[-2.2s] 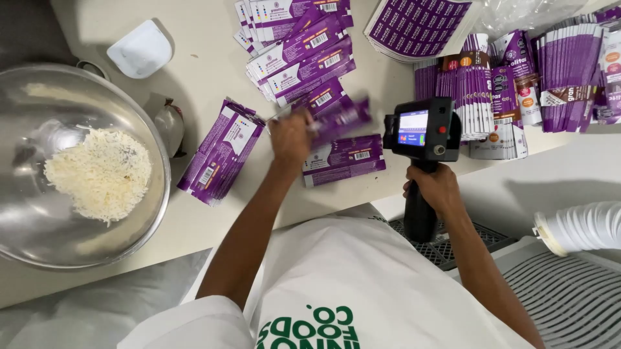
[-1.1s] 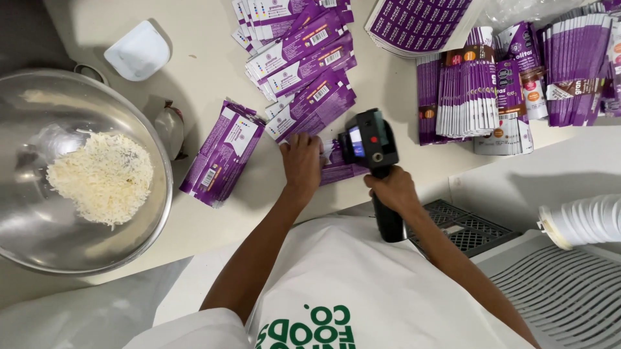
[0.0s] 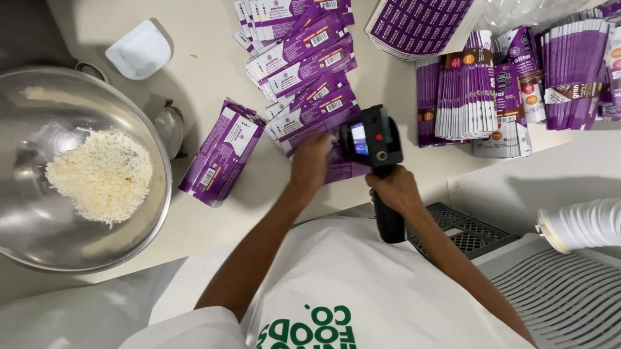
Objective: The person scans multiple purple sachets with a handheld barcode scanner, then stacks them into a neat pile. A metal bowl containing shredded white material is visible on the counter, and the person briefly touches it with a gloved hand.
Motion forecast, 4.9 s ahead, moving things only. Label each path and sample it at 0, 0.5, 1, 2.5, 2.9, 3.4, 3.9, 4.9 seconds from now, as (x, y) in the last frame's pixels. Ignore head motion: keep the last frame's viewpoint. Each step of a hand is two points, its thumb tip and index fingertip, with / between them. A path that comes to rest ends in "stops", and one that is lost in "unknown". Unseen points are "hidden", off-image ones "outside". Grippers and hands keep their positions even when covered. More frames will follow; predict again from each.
black handheld scanner with screen: (374, 144) (418, 135) (426, 136) (369, 151) (413, 139) (416, 145) (388, 148) (371, 147)
purple sachet: hidden hidden hidden hidden (344, 155) (336, 140) (311, 112) hidden
left hand: (335, 154)/(334, 141) (324, 154)/(323, 142) (322, 152)/(323, 144) (326, 163)/(321, 149) (305, 137)/(301, 118) (315, 142)/(311, 142) (327, 164)/(322, 159) (330, 156)/(327, 145)
right hand: (364, 180)/(373, 189) (400, 173)/(409, 177) (404, 176)/(413, 179) (363, 185)/(371, 195) (398, 176)/(404, 182) (393, 183)/(402, 193) (376, 185)/(386, 192) (364, 182)/(372, 190)

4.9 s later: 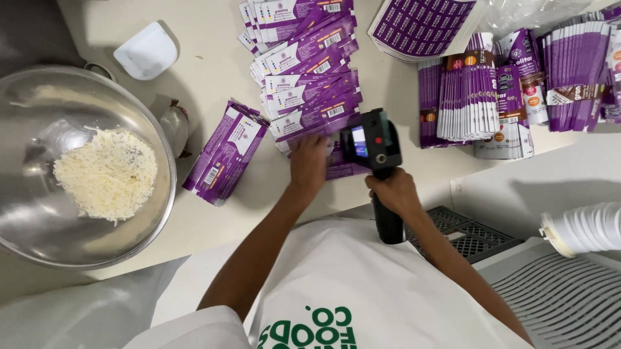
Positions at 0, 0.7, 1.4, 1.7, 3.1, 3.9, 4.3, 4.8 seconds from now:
black handheld scanner with screen: (373, 147) (422, 142) (371, 149) (402, 145) (411, 141) (408, 143) (418, 140) (377, 146)
thin stack of purple sachets: (340, 160) (340, 160) (340, 160) (340, 160) (340, 160) (334, 125) (336, 128) (338, 157)
purple sachet: hidden (340, 137) (325, 94) (325, 94) hidden hidden hidden hidden
left hand: (332, 157)/(329, 145) (324, 147)/(322, 142) (325, 161)/(321, 151) (326, 156)/(322, 149) (312, 127)/(305, 124) (331, 146)/(331, 119) (325, 150)/(332, 139) (325, 154)/(322, 146)
right hand: (365, 181)/(373, 190) (399, 177)/(409, 182) (364, 183)/(373, 190) (388, 180)/(393, 190) (389, 175)/(399, 185) (388, 176)/(399, 183) (395, 178)/(404, 182) (367, 179)/(378, 189)

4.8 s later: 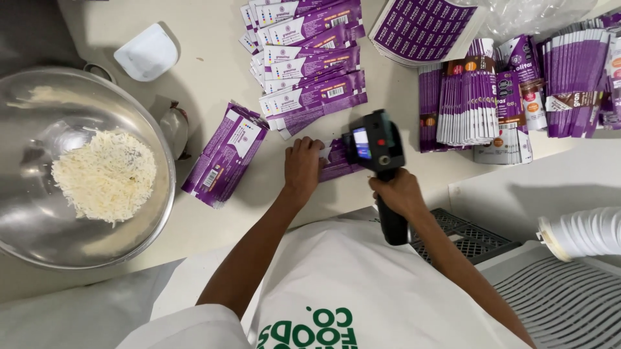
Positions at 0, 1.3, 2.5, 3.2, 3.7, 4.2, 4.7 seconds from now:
black handheld scanner with screen: (376, 149) (400, 131) (444, 116) (429, 116) (416, 129) (415, 134) (427, 134)
thin stack of purple sachets: (337, 160) (340, 148) hidden hidden hidden hidden hidden
thick stack of purple sachets: (225, 154) (225, 154) (225, 154) (225, 154) (226, 157) (245, 165) (329, 155)
fanned pile of purple sachets: (306, 63) (306, 63) (297, 30) (289, 36) stops
left hand: (324, 157)/(321, 148) (310, 122)/(305, 103) (318, 77)/(320, 40) (297, 103)/(293, 65) (253, 153)/(213, 135) (259, 165)/(237, 151) (327, 165)/(350, 187)
right hand: (366, 183)/(376, 192) (386, 168)/(392, 176) (426, 158)/(418, 152) (412, 159)/(405, 154) (401, 174)/(394, 165) (400, 180)/(393, 169) (408, 177)/(403, 168)

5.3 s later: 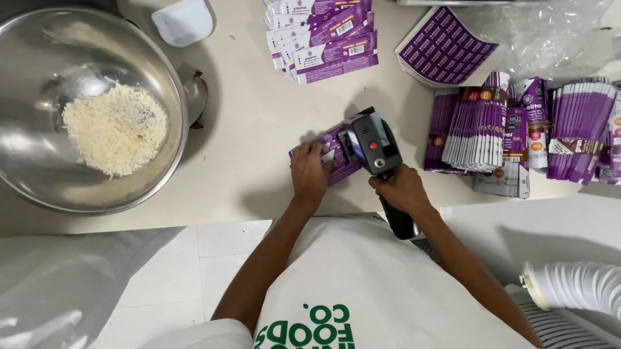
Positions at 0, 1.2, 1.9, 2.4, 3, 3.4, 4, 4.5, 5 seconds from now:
black handheld scanner with screen: (375, 150) (434, 124) (437, 133) (437, 135) (407, 136) (371, 135) (365, 138) (417, 123) (383, 128)
thick stack of purple sachets: (335, 156) (341, 152) (343, 160) (353, 152) (351, 156) (340, 150) stops
purple sachet: hidden (324, 118) (300, 117) (300, 117) (300, 117) (300, 117) hidden hidden hidden
purple sachet: hidden hidden hidden hidden hidden hidden hidden (331, 128) (311, 115)
left hand: (333, 162)/(325, 155) (301, 131)/(297, 130) (349, 157)/(333, 154) (351, 163)/(346, 110) (326, 159)/(321, 143) (324, 158)/(321, 145) (329, 161)/(322, 146) (305, 133)/(301, 129) (328, 158)/(318, 138)
right hand: (369, 184)/(381, 187) (407, 164)/(420, 155) (411, 172)/(422, 161) (412, 177)/(424, 168) (387, 170)/(397, 181) (364, 171)/(374, 174) (361, 173)/(369, 177) (400, 164)/(405, 172) (372, 166)/(380, 170)

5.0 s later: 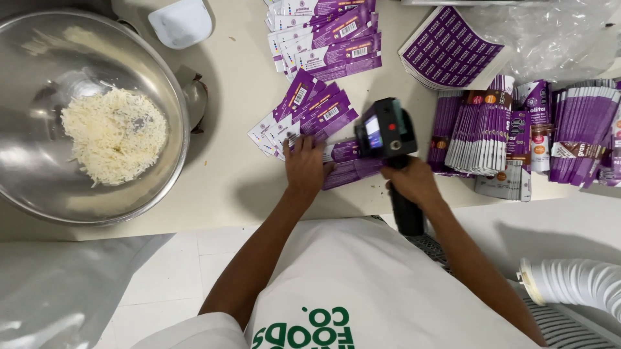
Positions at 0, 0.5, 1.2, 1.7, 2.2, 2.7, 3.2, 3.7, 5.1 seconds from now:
black handheld scanner with screen: (389, 137) (406, 137) (425, 132) (379, 146) (409, 138) (407, 138) (382, 143) (408, 141) (428, 134)
purple sachet: hidden (347, 158) (335, 137) (311, 114) hidden hidden hidden hidden hidden
purple sachet: hidden hidden hidden hidden (327, 128) (307, 116) (307, 116) hidden hidden
left hand: (332, 165)/(323, 145) (299, 126)/(288, 110) (310, 141)/(307, 140) (333, 168)/(324, 157) (309, 137)/(300, 123) (328, 160)/(323, 157) (325, 158)/(321, 136) (316, 146)/(314, 131) (327, 153)/(319, 149)
right hand: (378, 175)/(386, 178) (391, 176)/(396, 183) (406, 171)/(413, 178) (374, 185)/(382, 193) (396, 177)/(401, 186) (395, 175)/(401, 181) (370, 180)/(380, 188) (389, 178)/(397, 190) (408, 173)/(416, 177)

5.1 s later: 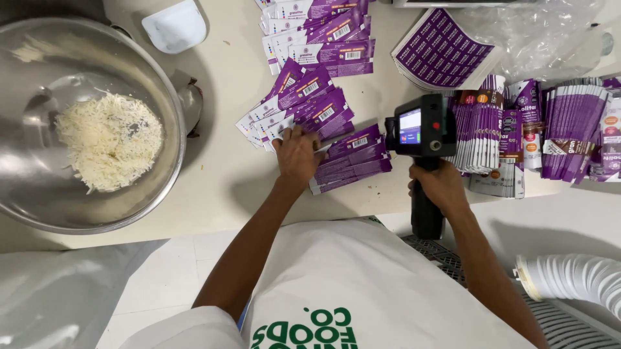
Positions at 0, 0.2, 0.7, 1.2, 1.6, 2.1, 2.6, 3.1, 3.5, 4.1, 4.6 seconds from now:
black handheld scanner with screen: (423, 133) (426, 134) (373, 145) (400, 140) (450, 131) (372, 150) (412, 137) (391, 146) (431, 138) (391, 145) (373, 152)
purple sachet: (344, 147) (328, 128) (300, 114) (300, 114) hidden hidden hidden hidden hidden hidden hidden
purple sachet: hidden hidden hidden (345, 161) (355, 149) (341, 161) (325, 133) (297, 118) (297, 118) hidden hidden
purple sachet: hidden hidden hidden hidden hidden hidden (346, 160) (346, 160) (348, 153) (305, 119) (305, 119)
left hand: (323, 154)/(316, 150) (309, 137)/(300, 136) (327, 159)/(322, 152) (328, 158)/(318, 140) (338, 165)/(339, 159) (331, 170)/(325, 158) (300, 147)/(298, 139) (328, 170)/(322, 164) (324, 165)/(319, 161) (327, 169)/(320, 162) (331, 166)/(327, 154)
right hand: (404, 173)/(412, 176) (408, 174)/(412, 179) (369, 181)/(376, 185) (383, 176)/(393, 183) (423, 170)/(427, 174) (372, 185)/(382, 189) (398, 176)/(404, 181) (384, 185)/(391, 189) (409, 178)/(417, 184) (382, 183)/(391, 189) (366, 188)/(375, 194)

